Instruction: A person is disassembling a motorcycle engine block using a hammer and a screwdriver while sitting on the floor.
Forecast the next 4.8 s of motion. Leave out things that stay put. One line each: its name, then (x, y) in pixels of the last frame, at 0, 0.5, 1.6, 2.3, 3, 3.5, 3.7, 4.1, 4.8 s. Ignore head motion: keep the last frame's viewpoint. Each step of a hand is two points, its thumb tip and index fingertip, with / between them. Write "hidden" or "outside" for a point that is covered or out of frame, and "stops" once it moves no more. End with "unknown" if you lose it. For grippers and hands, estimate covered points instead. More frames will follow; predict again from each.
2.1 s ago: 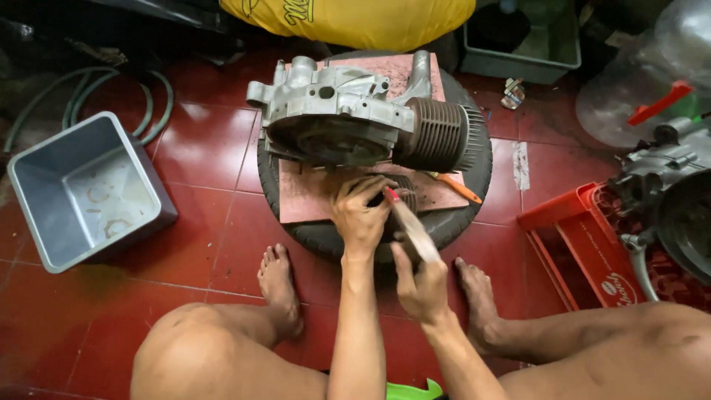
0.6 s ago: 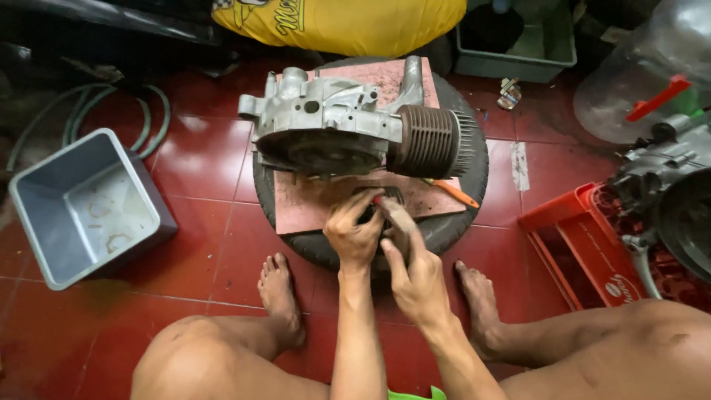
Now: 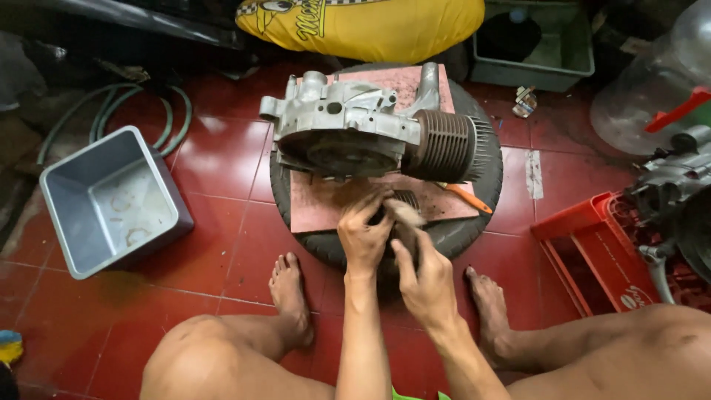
wooden-handled hammer: (407, 230) (447, 218) (460, 222) (426, 230) (427, 216) (463, 232) (551, 275) (547, 247) (460, 223)
red-handled screwdriver: (386, 204) (370, 195) (364, 201) (338, 205) (333, 210) (325, 209) (317, 205) (359, 218) (389, 245)
dark finned engine cylinder: (398, 208) (397, 217) (414, 223) (385, 224) (381, 212) (384, 216) (373, 227) stops
left hand: (396, 202)/(390, 194) (384, 192)/(378, 195) (359, 197)/(366, 201) (325, 206)/(333, 202) (313, 211)/(327, 206) (306, 211)/(317, 203) (303, 199)/(316, 197) (363, 213)/(364, 218) (409, 248)/(396, 237)
right hand: (396, 244)/(400, 235) (436, 225)/(433, 212) (446, 229)/(445, 226) (405, 234)/(408, 227) (412, 221)/(414, 219) (440, 229)/(447, 224) (518, 254)/(530, 252) (491, 240)/(511, 224) (451, 213)/(451, 201)

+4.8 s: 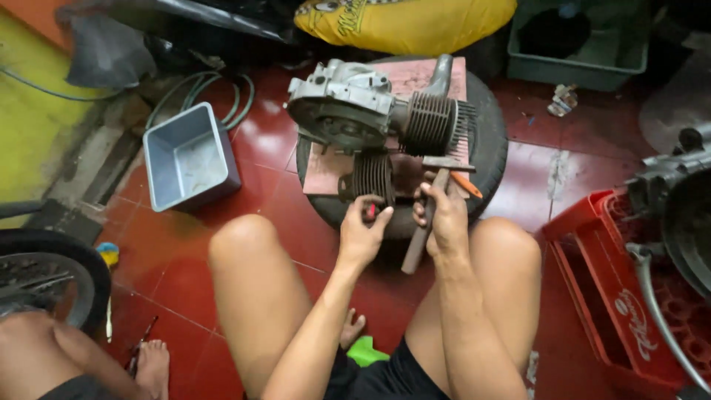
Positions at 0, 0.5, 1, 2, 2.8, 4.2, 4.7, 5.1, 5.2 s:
wooden-handled hammer: (435, 193) (443, 200) (448, 229) (418, 263) (420, 262) (406, 265) (386, 289) (373, 289) (373, 287)
red-handled screwdriver: (372, 209) (380, 227) (383, 226) (379, 232) (385, 243) (368, 238) (377, 246) (375, 247) (370, 245)
left hand: (389, 214)/(381, 203) (384, 243)/(387, 232) (386, 238)/(386, 229) (375, 223)/(387, 228) (382, 238)/(393, 245) (366, 236)/(376, 241) (371, 231)/(381, 235) (367, 231)/(380, 233) (361, 231)/(378, 232)
right hand: (426, 182)/(432, 173) (430, 196)/(438, 186) (431, 234)/(448, 210) (406, 274)/(417, 257) (408, 275)/(421, 259) (395, 277)/(407, 258) (385, 293)/(385, 277) (365, 278)/(364, 268) (363, 276)/(362, 269)

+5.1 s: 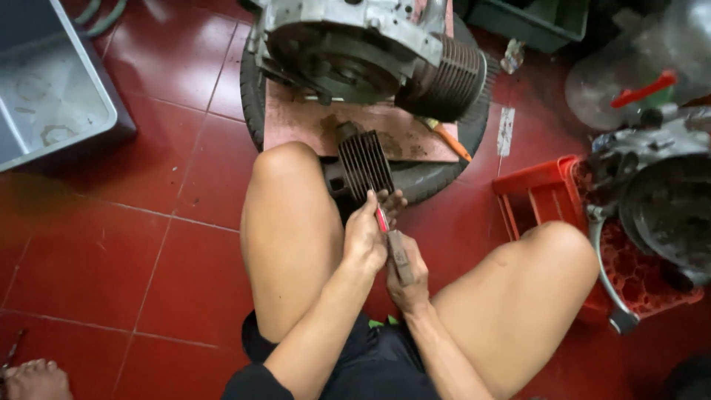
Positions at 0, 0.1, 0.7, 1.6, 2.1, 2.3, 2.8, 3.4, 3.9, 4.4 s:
wooden-handled hammer: (400, 261) (400, 259) (406, 262) (416, 270) (414, 263) (414, 260) (410, 256) (422, 263) (406, 256) (397, 253)
left hand: (367, 192)/(382, 194) (365, 192)/(384, 193) (367, 194)/(381, 198) (384, 220)/(400, 233) (382, 214)/(398, 226) (384, 210)/(397, 220) (378, 195)/(392, 206) (380, 218)/(399, 230) (377, 215)/(392, 225) (376, 191)/(392, 206)
right hand: (388, 249)/(385, 238) (386, 247)/(384, 239) (392, 246)/(393, 235) (404, 262)/(405, 250) (402, 257)/(401, 245) (402, 257)/(399, 246) (399, 256)/(396, 243) (407, 255)/(407, 245) (394, 253)/(392, 240) (387, 245)/(385, 241)

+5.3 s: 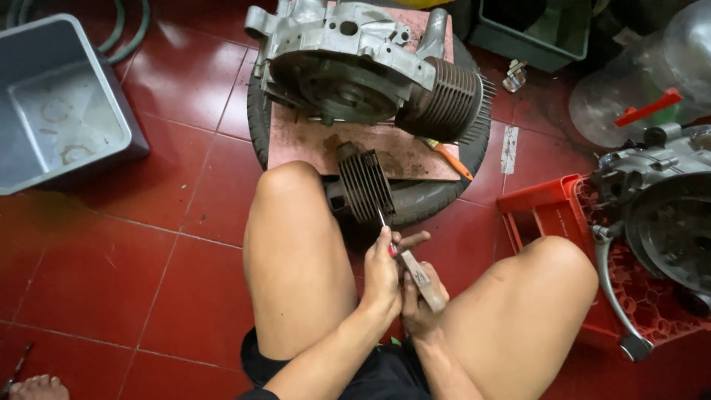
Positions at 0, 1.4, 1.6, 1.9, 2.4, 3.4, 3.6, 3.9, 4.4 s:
wooden-handled hammer: (422, 283) (408, 275) (403, 267) (404, 269) (421, 267) (445, 277) (450, 286) (439, 281) (423, 274)
red-handled screwdriver: (387, 234) (384, 227) (383, 224) (380, 220) (375, 208) (397, 230) (402, 226) stops
left hand: (382, 230)/(396, 244) (379, 223)/(395, 234) (377, 218)/(393, 229) (375, 210)/(391, 221) (368, 193)/(380, 205) (392, 226)/(404, 247) (399, 223)/(421, 235) (400, 220)/(415, 233) (396, 216)/(410, 229)
right hand: (409, 275)/(407, 266) (399, 277)/(399, 258) (394, 273)/(399, 254) (392, 269)/(393, 252) (407, 264)/(405, 255) (435, 270)/(431, 253) (437, 274)/(436, 266) (425, 269)/(427, 255) (409, 267)/(406, 258)

